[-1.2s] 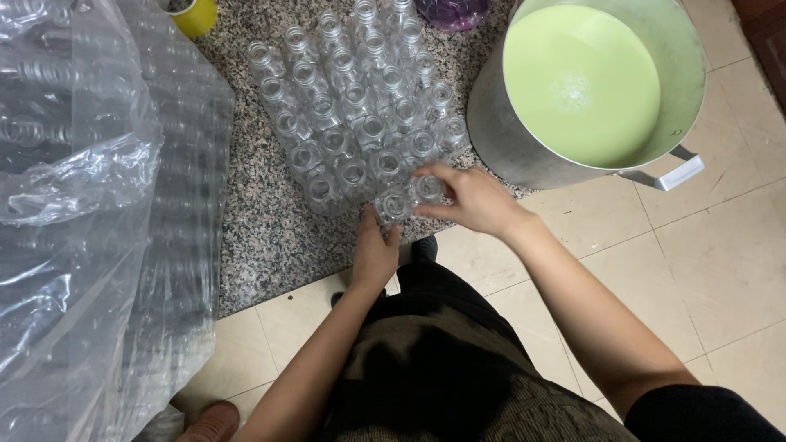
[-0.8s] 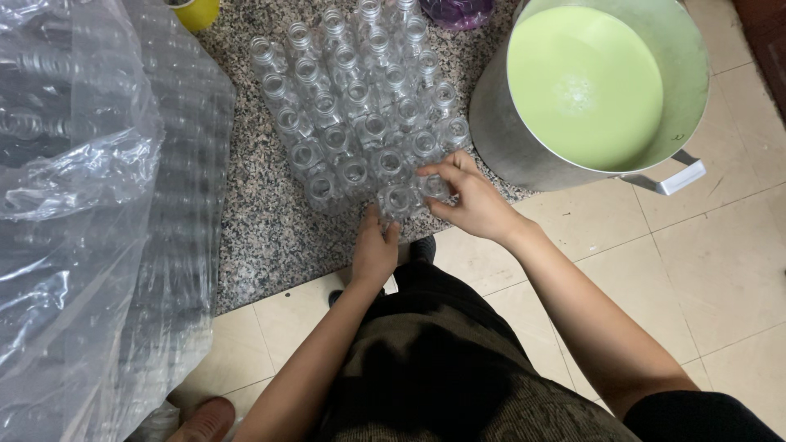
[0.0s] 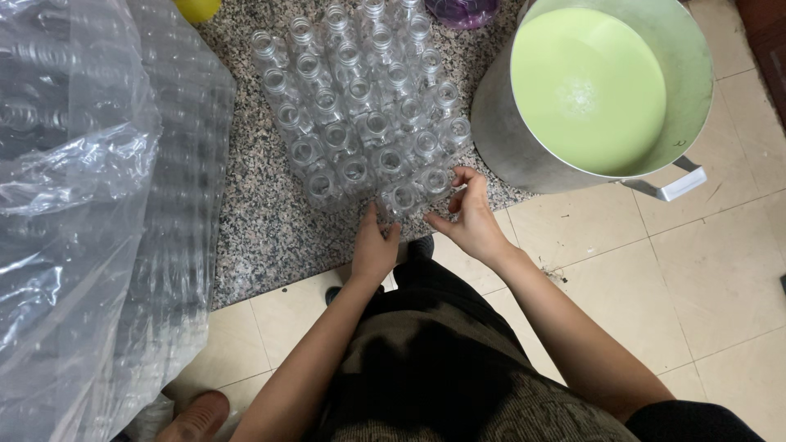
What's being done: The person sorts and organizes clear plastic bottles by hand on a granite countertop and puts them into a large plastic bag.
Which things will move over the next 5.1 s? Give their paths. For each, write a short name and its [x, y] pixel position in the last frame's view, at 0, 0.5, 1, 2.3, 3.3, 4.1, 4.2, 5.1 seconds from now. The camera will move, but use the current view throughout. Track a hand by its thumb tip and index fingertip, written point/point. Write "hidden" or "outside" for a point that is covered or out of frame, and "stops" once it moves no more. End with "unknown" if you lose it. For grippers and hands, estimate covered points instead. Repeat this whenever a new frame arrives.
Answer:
large clear plastic bag of bottles: [104, 206] [104, 206] [104, 206] [104, 206] [104, 206] [104, 206] [104, 206] outside
small clear plastic bottle: [399, 201] [397, 200] [381, 208] [384, 218] [399, 204] hidden hidden hidden
small clear plastic bottle: [432, 184] [427, 186] [400, 199] [401, 203] [431, 188] hidden hidden hidden
left hand: [397, 226]/[369, 205] [386, 230]/[361, 204] [363, 222]/[366, 214] [392, 232]/[367, 208] [407, 222]/[387, 206] [176, 399]/outside outside outside
right hand: [426, 219]/[455, 172] [425, 213]/[447, 180] [395, 226]/[398, 216] [399, 215]/[403, 205] [431, 218]/[462, 187] [38, 379]/outside outside outside

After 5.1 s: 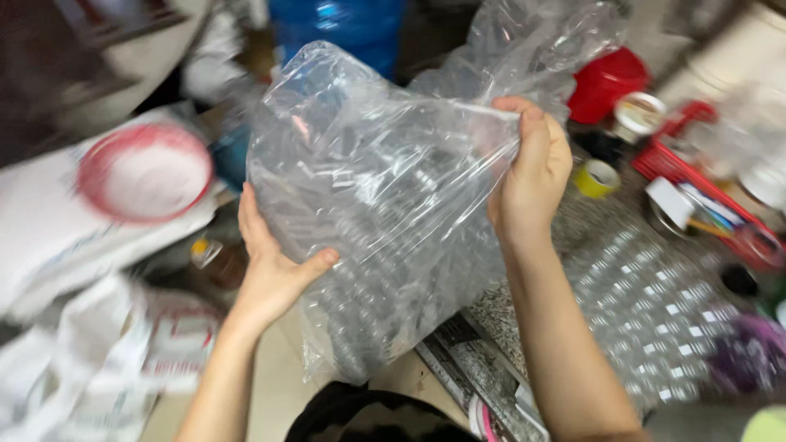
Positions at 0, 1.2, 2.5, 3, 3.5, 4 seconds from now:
large clear plastic bag of bottles: [393, 203] outside outside outside outside hidden
left hand: [336, 260]/[239, 190] outside [2, 322]/outside [163, 274]/[154, 263] [311, 214]/[343, 216] [385, 176]/[389, 181]
right hand: [538, 114]/[505, 112] outside [175, 262]/[176, 267] [181, 241]/[180, 243] [248, 210]/[245, 197] [477, 287]/[472, 288]

